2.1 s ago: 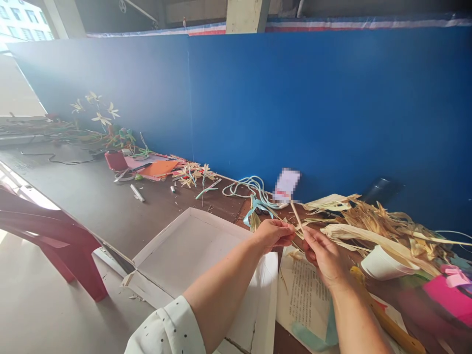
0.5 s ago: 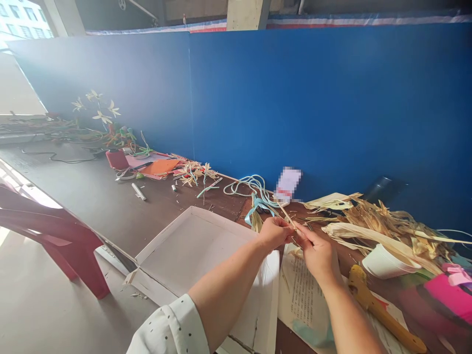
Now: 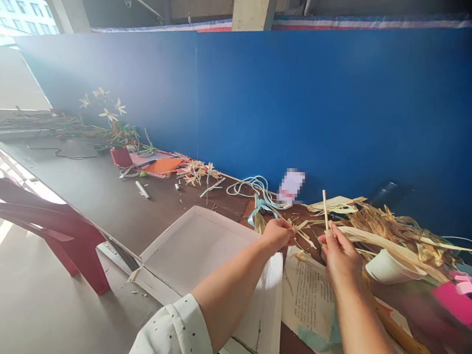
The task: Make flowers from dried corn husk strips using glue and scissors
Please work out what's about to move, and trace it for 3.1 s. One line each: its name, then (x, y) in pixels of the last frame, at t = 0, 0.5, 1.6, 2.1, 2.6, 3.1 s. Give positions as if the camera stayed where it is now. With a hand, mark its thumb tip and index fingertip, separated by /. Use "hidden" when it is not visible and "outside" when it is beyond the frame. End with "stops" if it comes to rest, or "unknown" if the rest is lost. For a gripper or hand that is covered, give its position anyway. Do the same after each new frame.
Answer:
narrow corn husk strip: (325, 211) (300, 217) (295, 224) (294, 221) (312, 217) (322, 217)
right hand: (325, 230)/(327, 221) (313, 234)/(310, 226) (298, 240)/(291, 235) (303, 236)/(296, 227) (317, 234)/(314, 222) (323, 232)/(324, 224)

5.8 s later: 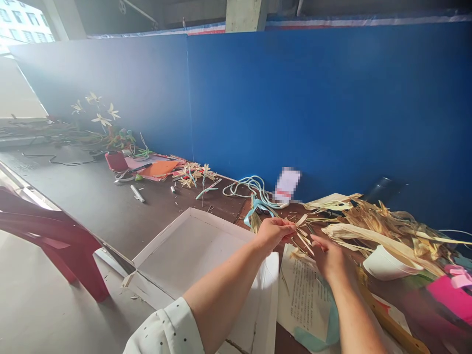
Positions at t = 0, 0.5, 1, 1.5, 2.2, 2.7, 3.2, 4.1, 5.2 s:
black-handled scissors: hidden hidden hidden (315, 240) (319, 241) (322, 228) (319, 227) (303, 241) (305, 248)
narrow corn husk strip: (299, 223) (299, 234) (303, 231) (289, 224) hidden hidden (293, 228) (285, 219) (284, 223)
left hand: (303, 224)/(296, 230) (297, 229)/(298, 231) (302, 231)/(299, 230) (299, 223)/(293, 227) (298, 239)/(300, 238) (299, 246)/(302, 246) (296, 229)/(294, 229) (289, 217)/(285, 221) (287, 224)/(284, 226)
right hand: (315, 242)/(310, 236) (308, 230)/(305, 232) (300, 234)/(299, 235) (320, 241)/(317, 236) (319, 248)/(323, 242) (322, 232)/(325, 224) (319, 232)/(316, 223) (304, 244)/(296, 241) (298, 252)/(293, 248)

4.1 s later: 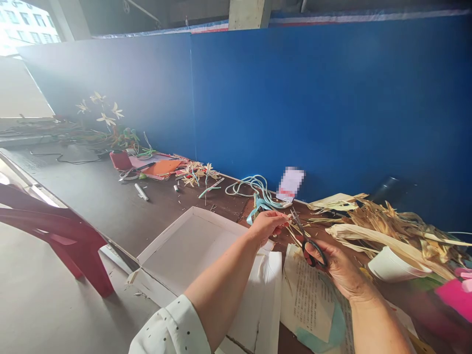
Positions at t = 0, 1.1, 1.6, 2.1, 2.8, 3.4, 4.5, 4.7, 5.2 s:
black-handled scissors: (307, 241) (309, 248) (309, 248) (310, 248) (309, 248) (310, 248) (324, 230) (325, 229) (319, 235)
narrow corn husk strip: (288, 218) (288, 222) (289, 223) (288, 223) (285, 221) (285, 222) (303, 233) stops
left hand: (293, 217)/(288, 220) (290, 224)/(287, 226) (293, 223)/(288, 224) (294, 221)/(287, 224) (290, 219)/(285, 223) (289, 219)/(283, 223) (304, 233)/(305, 234) (303, 234)/(303, 233) (304, 240)/(302, 240)
right hand: (308, 245)/(300, 241) (301, 252)/(296, 248) (301, 250)/(297, 249) (301, 253)/(296, 249) (300, 253)/(295, 249) (300, 253)/(296, 248) (307, 232)/(313, 224) (309, 233)/(315, 225) (304, 238)/(310, 226)

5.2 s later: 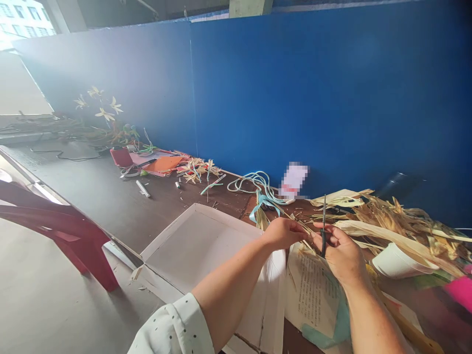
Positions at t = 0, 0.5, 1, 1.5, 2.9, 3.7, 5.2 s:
black-handled scissors: (324, 231) (309, 232) (295, 234) (296, 231) (317, 235) (323, 242) (319, 236)
narrow corn husk strip: (309, 231) (291, 213) (289, 211) (290, 211) (293, 214) (299, 218) (290, 211)
left hand: (308, 237)/(306, 236) (295, 213)/(293, 217) (292, 210)/(290, 216) (291, 211)/(291, 220) (297, 212)/(296, 217) (302, 216)/(299, 223) (291, 209)/(291, 213)

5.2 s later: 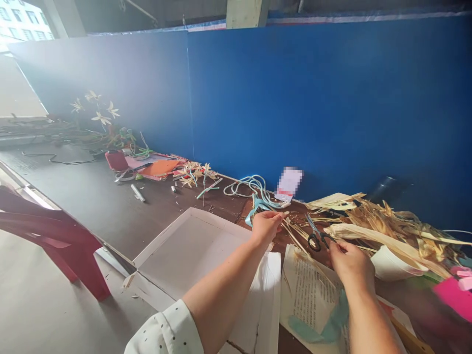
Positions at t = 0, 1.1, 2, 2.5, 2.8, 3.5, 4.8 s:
narrow corn husk strip: (285, 214) (310, 234) (302, 232) (299, 226) (294, 218) (279, 205) hidden
narrow corn husk strip: hidden hidden hidden hidden hidden (312, 226) (316, 248)
left hand: (286, 213)/(286, 216) (308, 240)/(305, 236) (308, 236)/(302, 238) (294, 229)/(294, 233) (290, 222)/(289, 225) (278, 209)/(278, 213) (295, 232)/(298, 232)
right hand: (332, 243)/(327, 246) (318, 229)/(319, 232) (307, 231)/(306, 231) (319, 231)/(316, 232) (312, 252)/(310, 255) (321, 245)/(321, 249) (323, 229)/(324, 231)

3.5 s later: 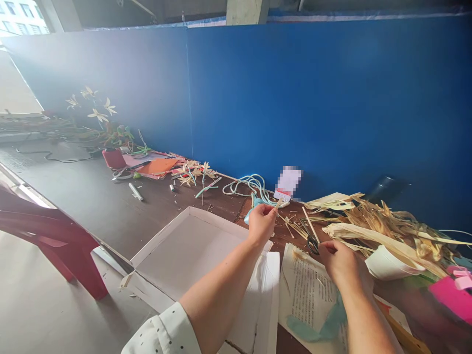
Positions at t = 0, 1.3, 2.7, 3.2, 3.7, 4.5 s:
narrow corn husk strip: (310, 225) (315, 247) (316, 249) (315, 249) stops
left hand: (277, 208)/(277, 213) (294, 231)/(297, 232) (298, 240)/(300, 239) unknown
right hand: (320, 245)/(319, 249) (322, 228)/(323, 231) (329, 229)/(328, 231) (325, 230)/(327, 231) (323, 229)/(324, 233) (313, 229)/(314, 233)

